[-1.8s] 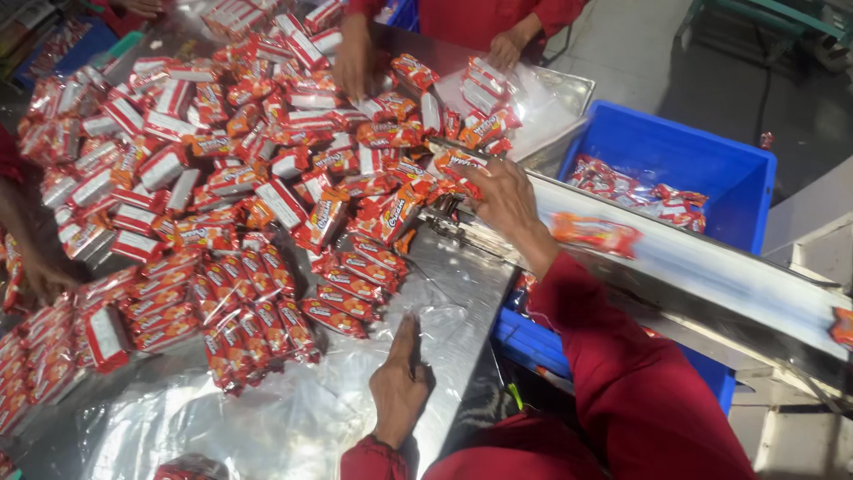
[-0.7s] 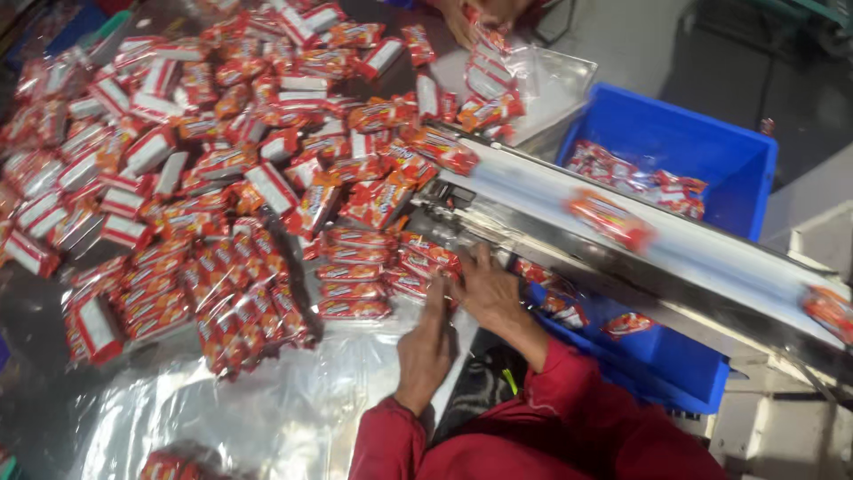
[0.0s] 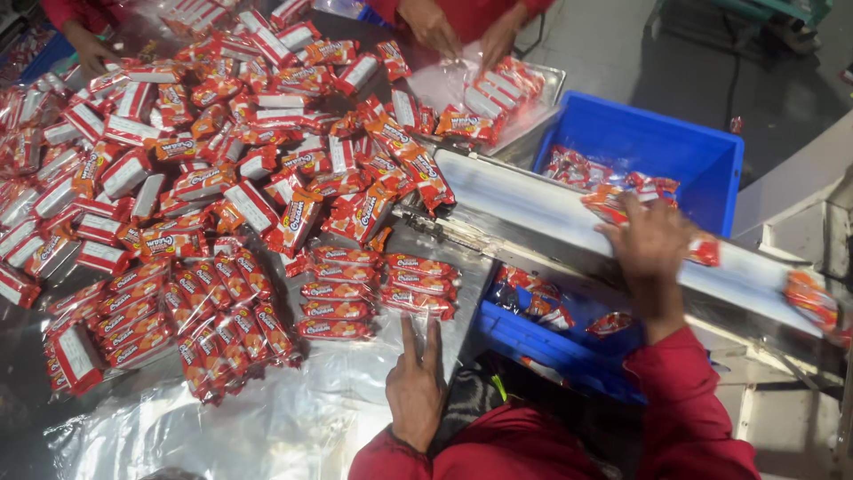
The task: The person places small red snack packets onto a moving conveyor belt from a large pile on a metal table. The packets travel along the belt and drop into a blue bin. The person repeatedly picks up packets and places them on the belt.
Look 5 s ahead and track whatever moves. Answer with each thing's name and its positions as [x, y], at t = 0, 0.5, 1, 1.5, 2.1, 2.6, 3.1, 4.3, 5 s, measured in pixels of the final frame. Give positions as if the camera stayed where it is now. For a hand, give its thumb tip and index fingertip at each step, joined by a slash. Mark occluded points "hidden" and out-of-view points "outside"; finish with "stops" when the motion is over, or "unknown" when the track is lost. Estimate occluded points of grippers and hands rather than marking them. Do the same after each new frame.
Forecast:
clear plastic bag of red packets: [373, 293] [366, 285] [348, 289] [329, 304] [236, 284] stops
bunch of red snack packets: [418, 285] [418, 285] [418, 285] [387, 278] hidden hidden hidden hidden hidden
bunch of red snack packets: [616, 207] [497, 172] [432, 335] [379, 320] hidden hidden hidden hidden hidden
clear plastic bag: hidden hidden hidden hidden [328, 377] [351, 330] [344, 347] [340, 351] [318, 346]
bunch of red snack packets: hidden hidden hidden hidden hidden [504, 193] [497, 177] [537, 173] [398, 336]
left hand: [427, 359]/[426, 317] [425, 353]/[417, 325] [408, 346]/[386, 302] [424, 353]/[419, 315] [350, 384]/[310, 361] [401, 350]/[406, 340] [411, 366]/[401, 366] [382, 368]/[379, 369] [354, 372]/[335, 349]
right hand: [592, 222]/[621, 197] [483, 197]/[507, 157] [447, 345]/[435, 304] [416, 335]/[413, 308] [360, 368]/[330, 334] [508, 213]/[503, 179] [488, 203]/[494, 153] [536, 217]/[548, 156] [422, 342]/[389, 315]

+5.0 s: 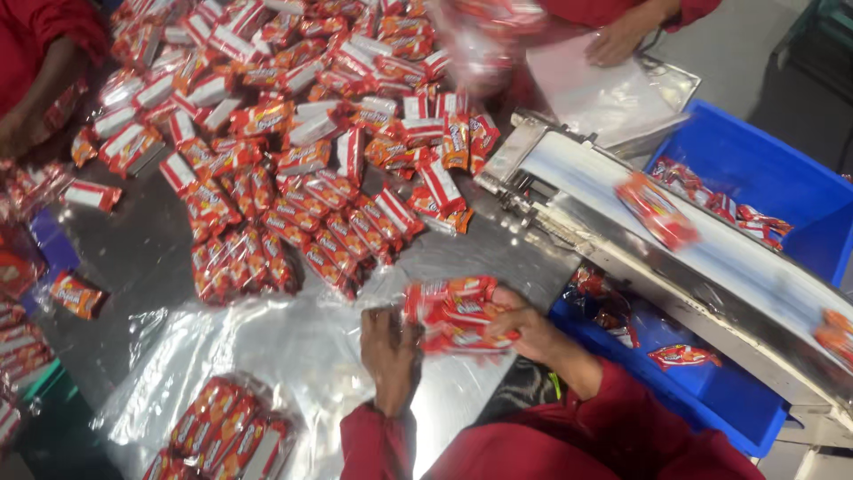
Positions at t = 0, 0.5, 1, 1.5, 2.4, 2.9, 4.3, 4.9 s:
clear plastic bag: [380, 304] [419, 296] [444, 273] [447, 281] [456, 269] [442, 251] [440, 268] [427, 257]
bunch of red snack packets: [460, 316] [453, 298] [490, 271] [501, 273] [480, 246] [445, 217] [471, 225] [471, 225]
bunch of red snack packets: hidden hidden hidden [700, 206] [497, 290] [432, 251] [426, 269] [426, 269]
bunch of red snack packets: hidden hidden hidden hidden hidden hidden [567, 327] [490, 262]
left hand: [406, 338]/[395, 311] [470, 382]/[482, 324] [478, 335]/[484, 307] [499, 362]/[505, 314] [493, 349]/[495, 295] [495, 343]/[505, 284] [465, 347]/[454, 285] [467, 316]/[443, 267]
right hand: [485, 327]/[454, 293] [470, 316]/[477, 271] [524, 300]/[523, 287] [633, 237]/[662, 210] [502, 336]/[503, 294] [442, 287]/[450, 246] [563, 346]/[539, 289] [587, 231]/[587, 188]

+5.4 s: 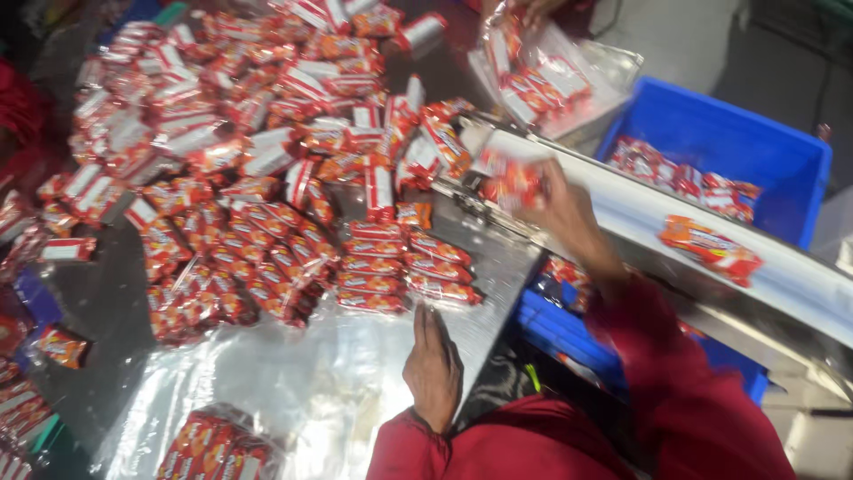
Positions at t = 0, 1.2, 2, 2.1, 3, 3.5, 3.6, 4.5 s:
clear plastic bag: [403, 269] [390, 296] [254, 242] [279, 252] stops
bunch of red snack packets: [373, 248] [308, 291] hidden hidden hidden hidden hidden hidden
bunch of red snack packets: [371, 287] [328, 312] hidden hidden hidden hidden hidden hidden
bunch of red snack packets: [440, 269] [413, 289] hidden hidden hidden hidden hidden hidden
bunch of red snack packets: [513, 183] [423, 326] hidden hidden hidden hidden hidden hidden
clear plastic bag: hidden hidden hidden hidden hidden [361, 350] [369, 330] [361, 319]
bunch of red snack packets: hidden hidden hidden hidden [602, 187] [502, 223] [451, 267] [400, 340]
left hand: [441, 333]/[430, 307] [467, 381]/[476, 339] [342, 354]/[320, 340] [364, 354]/[340, 349] [369, 373]/[360, 370] [382, 374]/[386, 365] [390, 366]/[395, 360] [394, 357]/[357, 318]
right hand: [509, 219]/[529, 180] [457, 337]/[456, 317] [301, 326]/[256, 297] [398, 322]/[373, 305] [598, 212]/[622, 174] [499, 244]/[506, 208] [473, 288]/[460, 248] [401, 340]/[386, 326]

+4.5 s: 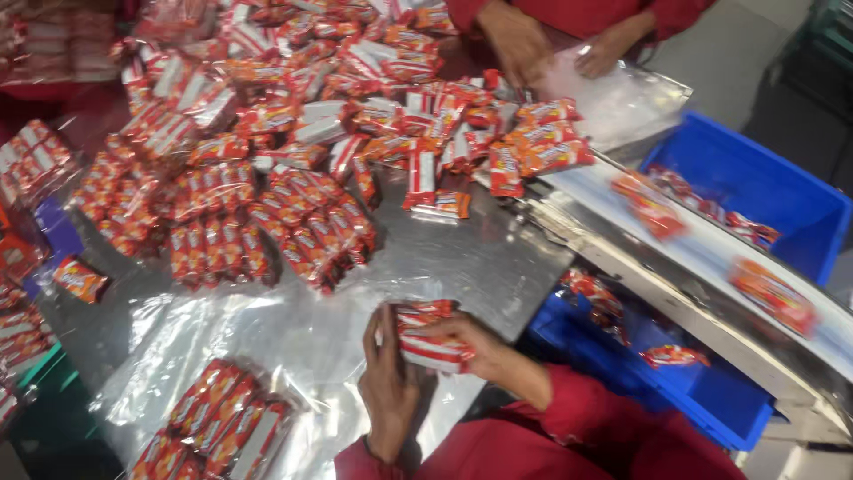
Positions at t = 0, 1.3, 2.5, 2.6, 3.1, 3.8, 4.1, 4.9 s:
clear plastic bag: [386, 313] [440, 259] [451, 251] [444, 255] [451, 262] [446, 255] [453, 250] [430, 274]
bunch of red snack packets: [433, 336] [477, 247] [477, 247] [477, 247] [477, 247] [477, 247] [471, 235] [434, 246]
red snack packets: hidden hidden [563, 173] [570, 181] [494, 303] [462, 279] [448, 267] [396, 282]
red snack packet: hidden hidden hidden hidden hidden [635, 197] [477, 298] [402, 299]
left hand: [415, 356]/[383, 312] [469, 311]/[458, 288] [465, 321]/[464, 288] [465, 321]/[464, 289] [459, 321]/[451, 284] [465, 323]/[458, 289] [472, 328]/[465, 280] [443, 347]/[440, 293]
right hand: [424, 339]/[408, 324] [528, 169]/[531, 131] [572, 196]/[567, 166] [571, 203]/[570, 169] [500, 313]/[502, 285] [615, 244]/[626, 202] [475, 325]/[481, 289] [471, 351]/[456, 325]

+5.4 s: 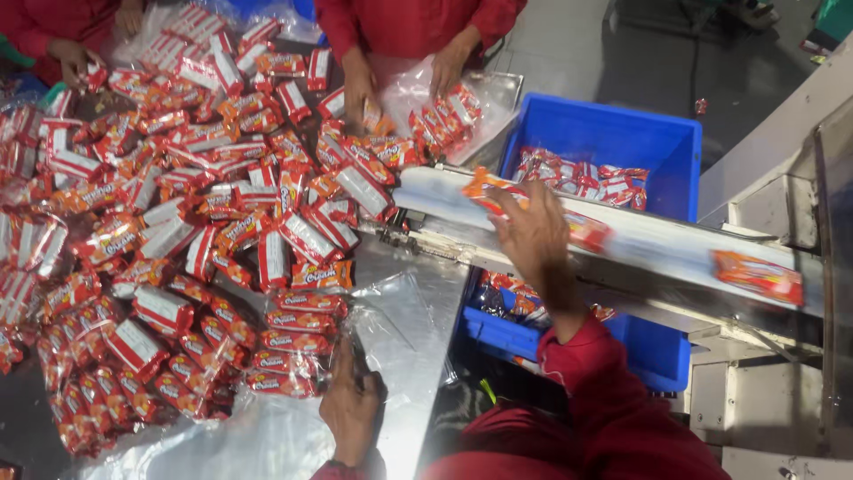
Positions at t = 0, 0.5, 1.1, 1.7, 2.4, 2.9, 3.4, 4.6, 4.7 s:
clear plastic bag: [340, 333] [346, 320] [337, 338] [342, 325] [344, 326] [344, 322] [336, 325] [331, 323] [318, 331]
bunch of red snack packets: [307, 320] [307, 320] [307, 320] [307, 320] [307, 320] [307, 320] [307, 320] [269, 315] hidden
red snack packets: [291, 363] [291, 363] [291, 363] [291, 363] [291, 363] [291, 363] [291, 363] [264, 350] hidden
red snack packet: [284, 384] [284, 384] [284, 384] [284, 384] [284, 384] [284, 384] [284, 384] [252, 374] hidden
bunch of red snack packets: [497, 195] [460, 194] [358, 332] [381, 310] [381, 310] [381, 310] [381, 310] [365, 302] hidden
bunch of red snack packets: hidden hidden hidden [535, 197] [482, 195] [452, 184] [483, 133] [353, 346] [370, 346]
left hand: [370, 373]/[342, 332] [392, 379]/[376, 330] [399, 367]/[374, 320] [401, 381]/[397, 350] [400, 382]/[391, 346] [400, 387]/[389, 348] [393, 382]/[382, 347] [401, 376]/[393, 332] [367, 366]/[349, 317]
right hand: [480, 221]/[479, 188] [465, 240]/[463, 182] [384, 333]/[392, 287] [530, 224]/[536, 198] [476, 222]/[496, 184] [440, 215]/[455, 175] [483, 161]/[498, 121] [402, 347]/[397, 321] [381, 360]/[375, 310]

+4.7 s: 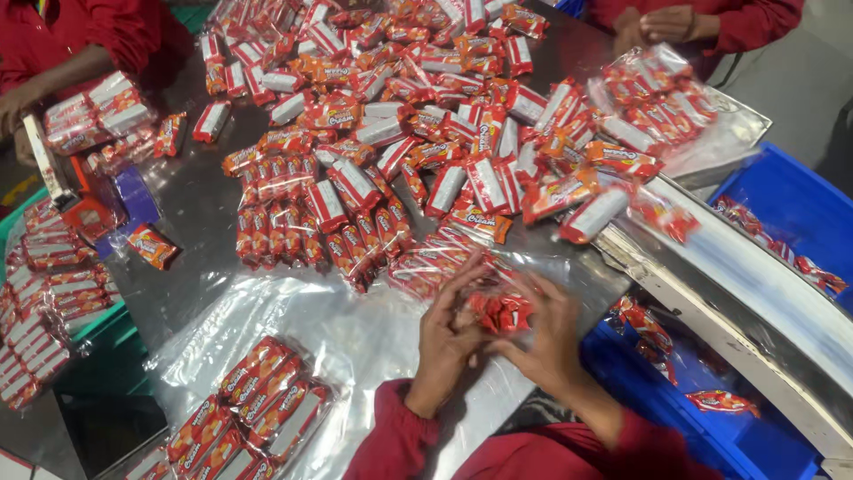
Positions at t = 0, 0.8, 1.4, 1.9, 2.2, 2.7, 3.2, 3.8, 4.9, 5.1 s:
bunch of red snack packets: hidden hidden [499, 281] [778, 251] [704, 216] [503, 294] [525, 321] [512, 276] [519, 278] [519, 278]
clear plastic bag: hidden [392, 308] [435, 301] [425, 317] [419, 321] [430, 306] [453, 291] [456, 278] [461, 276] [471, 278]
bunch of red snack packets: hidden hidden hidden hidden hidden hidden hidden hidden [616, 194] [518, 225]
left hand: [493, 326]/[499, 276] [425, 339]/[411, 295] [477, 344]/[476, 339] [451, 370]/[451, 364] [445, 360]/[446, 355] [477, 320]/[475, 312] [481, 321]/[470, 270] [492, 341]/[497, 323] [485, 335]/[491, 318] [483, 345]/[492, 319]
right hand: [498, 327]/[515, 280] [705, 263]/[775, 244] [514, 299]/[483, 265] [702, 278]/[747, 258] [667, 252]/[695, 212] [491, 329]/[522, 260] [522, 335]/[514, 297] [496, 303]/[519, 261] [617, 219]/[639, 191] [566, 221]/[548, 210]

